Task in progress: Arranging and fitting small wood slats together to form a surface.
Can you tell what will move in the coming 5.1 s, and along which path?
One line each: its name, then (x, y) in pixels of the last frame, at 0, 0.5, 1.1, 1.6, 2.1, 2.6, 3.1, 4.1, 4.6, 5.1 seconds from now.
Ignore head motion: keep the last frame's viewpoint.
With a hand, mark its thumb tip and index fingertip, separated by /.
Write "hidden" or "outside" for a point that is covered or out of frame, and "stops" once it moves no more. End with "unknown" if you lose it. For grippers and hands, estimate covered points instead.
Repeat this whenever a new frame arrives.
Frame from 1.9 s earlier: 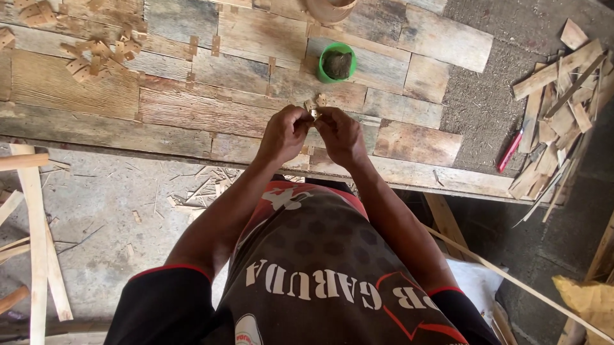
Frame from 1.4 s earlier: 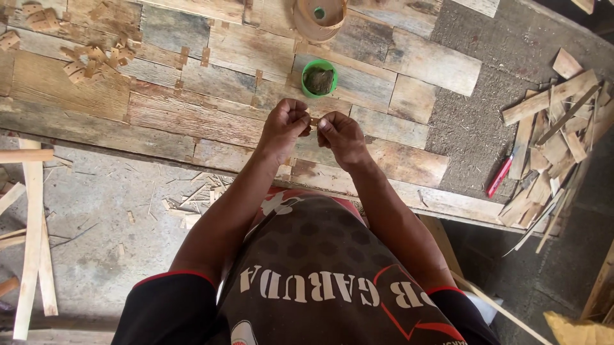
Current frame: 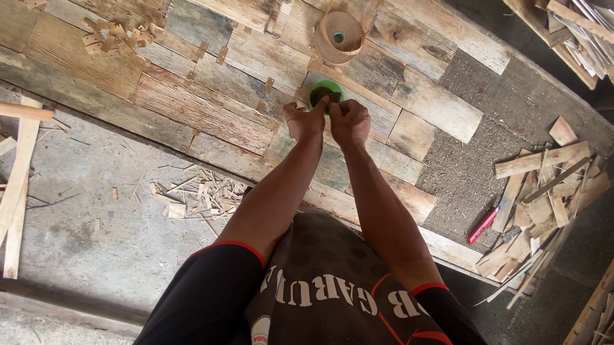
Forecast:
small brown paper tape strip: (328, 103) (332, 101) (331, 104) (326, 108) (330, 120) (344, 156) (367, 189) (347, 142) (342, 114) (347, 111)
left hand: (329, 99)/(295, 105) (320, 89)/(306, 83) (325, 101)/(321, 89) (321, 100)/(315, 89) (329, 123)/(322, 108) (340, 149)/(343, 154) (359, 190)/(359, 180) (345, 140)/(335, 127) (334, 112)/(317, 103) (338, 107)/(307, 107)
right hand: (334, 106)/(336, 111) (342, 104)/(343, 108) (339, 101)/(345, 103) (332, 101)/(343, 103) (337, 124)/(338, 119) (355, 157)/(352, 158) (372, 189)/(371, 186) (356, 146)/(356, 148) (351, 116)/(353, 120) (356, 116)/(357, 118)

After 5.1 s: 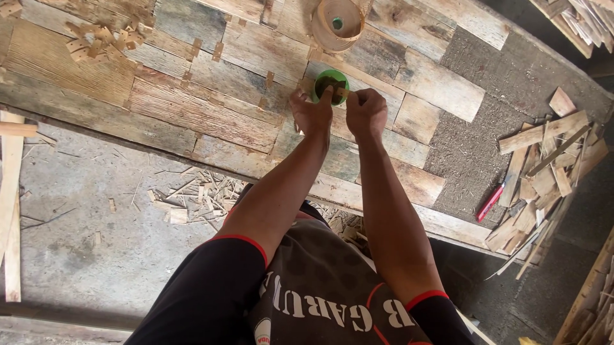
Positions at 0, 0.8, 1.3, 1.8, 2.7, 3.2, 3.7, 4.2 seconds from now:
small brown paper tape strip: (342, 92) (344, 96) (342, 93) (339, 93) (352, 127) (367, 167) (377, 176) (371, 184)
left hand: (332, 88)/(300, 91) (345, 95)/(316, 75) (336, 93)/(316, 75) (330, 86)/(322, 72) (346, 128)/(332, 109) (362, 168)/(350, 152) (372, 177)/(359, 162) (350, 206)/(354, 199)
right hand: (352, 97)/(352, 99) (349, 94)/(353, 97) (351, 93)/(352, 95) (358, 86)/(361, 79) (360, 125)/(360, 127) (376, 165)/(375, 166) (386, 174)/(384, 175) (376, 182)/(376, 185)

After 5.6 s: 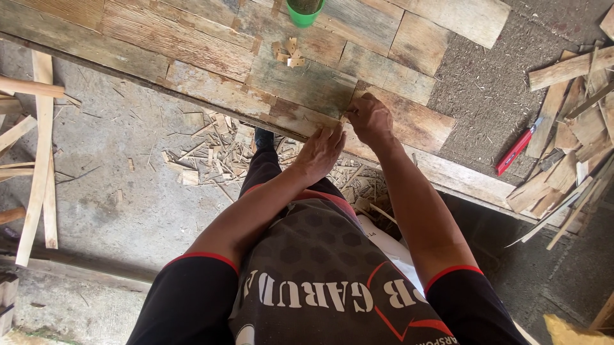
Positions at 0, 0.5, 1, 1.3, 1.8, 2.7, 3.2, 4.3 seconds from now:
left hand: (331, 149)/(343, 129) (331, 148)/(342, 129) (331, 147)/(341, 128) (329, 146)/(340, 128) (330, 148)/(340, 128) (337, 144)/(331, 115) stops
right hand: (347, 111)/(352, 116) (356, 111)/(359, 112) (344, 115)/(354, 114) (344, 115)/(354, 113) (343, 109)/(354, 108) (343, 110)/(356, 111) (341, 114)/(356, 105) (335, 134)/(358, 113)

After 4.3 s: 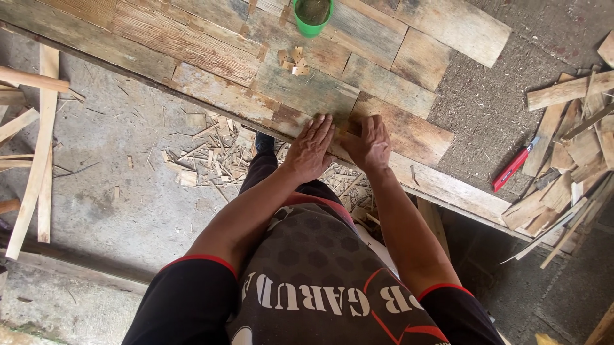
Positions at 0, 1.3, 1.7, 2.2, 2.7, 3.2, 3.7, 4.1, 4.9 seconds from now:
small brown paper tape strip: hidden hidden (282, 62) (291, 43) (293, 26) (301, 33) (304, 25) (301, 29) (302, 23)
left hand: (334, 157)/(332, 123) (236, 84)/(231, 70) (279, 60)/(283, 76) (285, 40)/(288, 43) (284, 22)/(273, 16) (299, 22)/(277, 31) (285, 11)/(265, 7) (296, 24)/(285, 1) (297, 22)/(295, 14)
right hand: (339, 142)/(362, 123) (305, 72)/(312, 67) (288, 62)/(291, 63) (292, 41)/(300, 29) (308, 29)/(319, 19) (306, 29)/(320, 20) (317, 25)/(327, 13) (309, 20)/(316, 5) (312, 15)/(320, 1)

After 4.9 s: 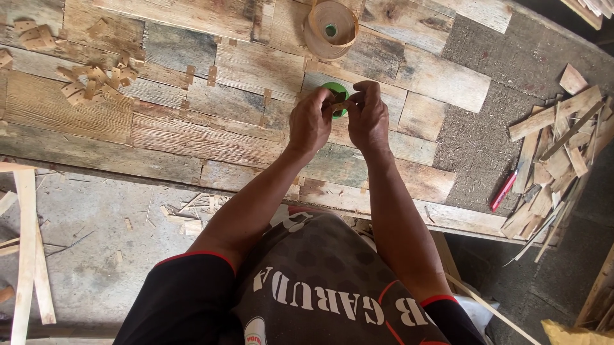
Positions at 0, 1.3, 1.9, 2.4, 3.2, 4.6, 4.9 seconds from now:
small brown paper tape strip: (341, 105) (355, 120) (400, 144) (379, 149) (369, 145) (366, 142) (365, 141)
left hand: (335, 104)/(334, 98) (354, 119)/(342, 105) (356, 170)/(360, 151) (355, 170)/(363, 150) (355, 173)/(364, 149) (357, 169)/(365, 144) (358, 167)/(365, 142)
right hand: (350, 99)/(357, 88) (365, 117)/(364, 118) (409, 141)/(409, 141) (382, 142)/(383, 144) (371, 139)/(374, 139) (366, 138)/(372, 138) (369, 132)/(374, 133)

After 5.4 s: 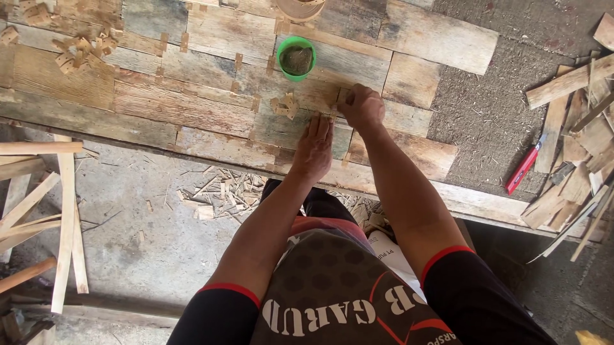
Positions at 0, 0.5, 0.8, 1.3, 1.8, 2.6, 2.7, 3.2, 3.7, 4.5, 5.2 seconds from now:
small brown paper tape strip: hidden hidden hidden hidden (295, 108) (271, 132) (271, 132) (271, 116) (278, 90) (289, 72) (291, 73)
left hand: (323, 143)/(328, 117) (323, 145)/(327, 116) (326, 148)/(326, 115) (322, 151)/(318, 129) (305, 160)/(312, 139) (262, 141)/(258, 130) (266, 133)/(266, 129) (266, 115)/(271, 117) (268, 89)/(271, 87) (288, 67)/(260, 73) (265, 59)/(247, 59)
right hand: (336, 108)/(349, 105) (336, 109)/(349, 106) (332, 115)/(349, 95) (329, 126)/(344, 102) (301, 116)/(300, 107) (277, 131)/(287, 120) (271, 136)/(280, 126) (273, 123)/(275, 118) (281, 93)/(286, 88) (293, 72)/(309, 62) (304, 74)/(318, 68)

